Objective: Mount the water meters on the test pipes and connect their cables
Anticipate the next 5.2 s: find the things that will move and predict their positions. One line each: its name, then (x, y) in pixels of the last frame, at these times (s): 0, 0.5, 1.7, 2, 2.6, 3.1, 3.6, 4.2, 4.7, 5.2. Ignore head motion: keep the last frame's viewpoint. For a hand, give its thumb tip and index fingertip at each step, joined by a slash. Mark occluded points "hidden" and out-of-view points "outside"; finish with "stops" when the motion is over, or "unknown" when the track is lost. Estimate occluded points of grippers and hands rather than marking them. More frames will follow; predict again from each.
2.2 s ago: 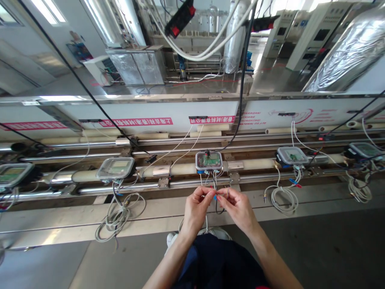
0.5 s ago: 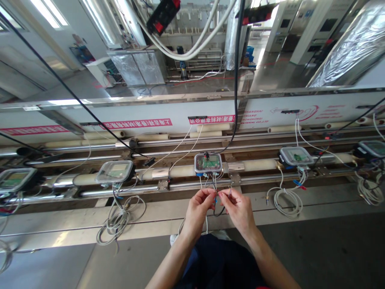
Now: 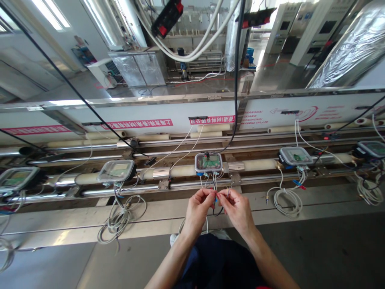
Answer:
black meter signal cable: (216, 214) (218, 214) (221, 212) (221, 214) (220, 212) (219, 213) (217, 213) (213, 210) (207, 213) (205, 213)
terminal clip on black cable: (207, 156) (205, 156) (215, 189) (216, 190) (215, 191) (215, 190) (216, 190) (213, 187) (209, 191) (211, 191)
left hand: (216, 193)/(216, 196) (206, 166)/(204, 157) (217, 194)/(209, 191) (218, 196)/(209, 194) (217, 196)/(208, 195) (219, 196)/(209, 191) (219, 196)/(208, 193) (214, 192)/(208, 189) (172, 181)/(171, 175) (180, 180)/(178, 175)
right hand: (219, 195)/(217, 197) (227, 192)/(225, 196) (224, 199)/(226, 205) (224, 198)/(226, 204) (223, 198)/(226, 206) (224, 198)/(224, 204) (224, 198)/(225, 204) (221, 201)/(219, 203) (215, 205)/(212, 205) (213, 202)/(207, 200)

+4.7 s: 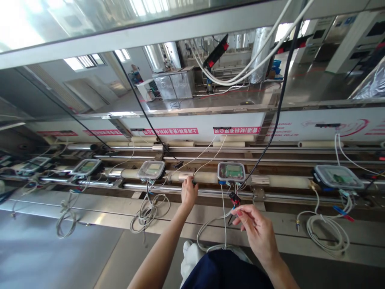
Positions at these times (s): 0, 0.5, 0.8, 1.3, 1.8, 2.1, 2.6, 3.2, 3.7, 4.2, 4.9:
black meter signal cable: (230, 220) (229, 220) (227, 218) (225, 217) (229, 215) (230, 216) (230, 216) (235, 219) (234, 219) (223, 214) (209, 212)
terminal clip on black cable: (235, 198) (236, 198) (232, 196) (231, 193) (232, 187) (232, 188) (232, 188) (233, 188) (233, 189) (232, 193) (232, 190)
terminal clip on white cable: (194, 182) (200, 183) (212, 180) (217, 184) (221, 186) (222, 186) (224, 186) (227, 188) (228, 189) (222, 191) (207, 185)
left hand: (195, 184)/(195, 178) (203, 185)/(201, 179) (214, 184)/(211, 178) (217, 187)/(214, 182) (222, 189)/(218, 185) (223, 190)/(218, 187) (224, 191)/(220, 189) (226, 194)/(226, 191) (227, 196)/(228, 192) (208, 208)/(207, 199) (127, 237)/(134, 232)
right hand: (240, 214)/(235, 213) (237, 211)/(231, 207) (234, 208)/(227, 205) (231, 209)/(226, 208) (232, 197)/(230, 201) (231, 197)/(231, 202) (232, 196)/(231, 201) (233, 198)/(232, 204) (235, 196)/(232, 203) (225, 202)/(222, 197) (163, 234)/(166, 224)

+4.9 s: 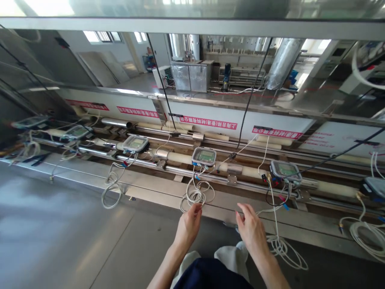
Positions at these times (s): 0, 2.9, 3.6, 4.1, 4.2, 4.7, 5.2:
black meter signal cable: (195, 183) (219, 195) (243, 205) (231, 194) (231, 193) (225, 199) (224, 197)
right hand: (240, 212)/(238, 204) (227, 197)/(222, 201) (259, 203)/(259, 216) (253, 184)/(248, 192) (243, 184)/(238, 188) (235, 185)/(232, 190) (235, 184)/(231, 188)

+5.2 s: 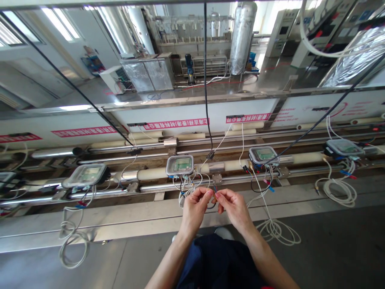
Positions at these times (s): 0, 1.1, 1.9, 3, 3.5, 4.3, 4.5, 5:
terminal clip on black cable: (211, 155) (211, 155) (211, 155) (209, 179) (208, 183) (207, 184) (206, 183) (204, 185)
left hand: (213, 191)/(212, 196) (209, 190)/(208, 194) (206, 176)/(202, 174) (211, 184)/(208, 180) (211, 188)/(207, 183) (209, 188)/(207, 186) (208, 187)/(204, 184) (210, 189)/(203, 184)

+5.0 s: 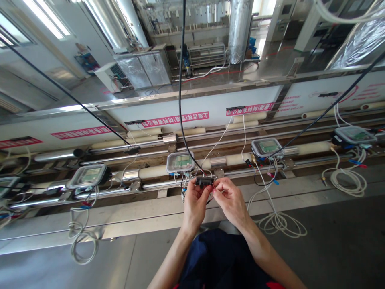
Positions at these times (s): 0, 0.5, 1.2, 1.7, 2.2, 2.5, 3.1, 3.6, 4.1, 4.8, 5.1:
terminal clip on black cable: (205, 182) (205, 182) (205, 183) (206, 183) (209, 186) (212, 188) (215, 188) (221, 180) stops
left hand: (212, 187)/(204, 181) (211, 187)/(203, 182) (210, 187)/(203, 182) (209, 187)/(204, 181) (211, 191)/(210, 184) (211, 191)/(213, 189) (211, 191)/(211, 191) (209, 191)/(209, 195) (204, 187)/(206, 188) (207, 173)/(208, 177) (200, 175)/(204, 173)
right hand: (215, 191)/(215, 197) (215, 192)/(215, 198) (213, 190)/(213, 195) (212, 197)/(216, 188) (214, 195)/(211, 193) (214, 197)/(212, 195) (213, 193)/(214, 196) (217, 191)/(217, 193) (212, 196)/(210, 197) (221, 189)/(218, 190) (221, 188)/(217, 189)

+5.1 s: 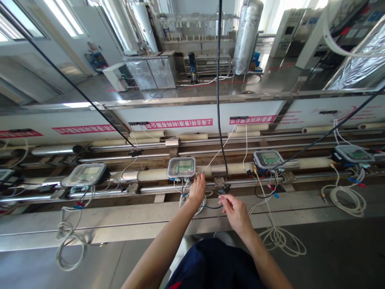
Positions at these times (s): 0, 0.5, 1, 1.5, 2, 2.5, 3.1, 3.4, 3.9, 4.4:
black meter signal cable: (213, 207) (212, 208) (209, 202) (212, 192) (213, 192) (213, 193) (215, 192) (216, 192) (217, 191) (211, 188)
terminal clip on black cable: (224, 188) (224, 188) (224, 188) (219, 174) (220, 174) (220, 174) (220, 173) (220, 173) (221, 173) (221, 167)
terminal clip on white cable: hidden (202, 176) (205, 171) (210, 171) (211, 171) (212, 171) (215, 172) (215, 173) (216, 174) (218, 171)
left hand: (201, 182)/(204, 180) (205, 179)/(203, 176) (204, 174)/(202, 170) (210, 173)/(208, 171) (212, 174)/(209, 172) (213, 175)/(210, 173) (214, 177)/(214, 175) (214, 177)/(216, 175) (217, 179)/(217, 176) (201, 215)/(202, 209)
right hand: (222, 198)/(218, 199) (221, 198)/(216, 198) (216, 190)/(213, 190) (218, 179)/(218, 183) (219, 180)/(220, 185) (219, 180)/(218, 184) (221, 178)/(217, 183) (221, 177)/(217, 183) (223, 178)/(218, 183) (227, 187)/(223, 180)

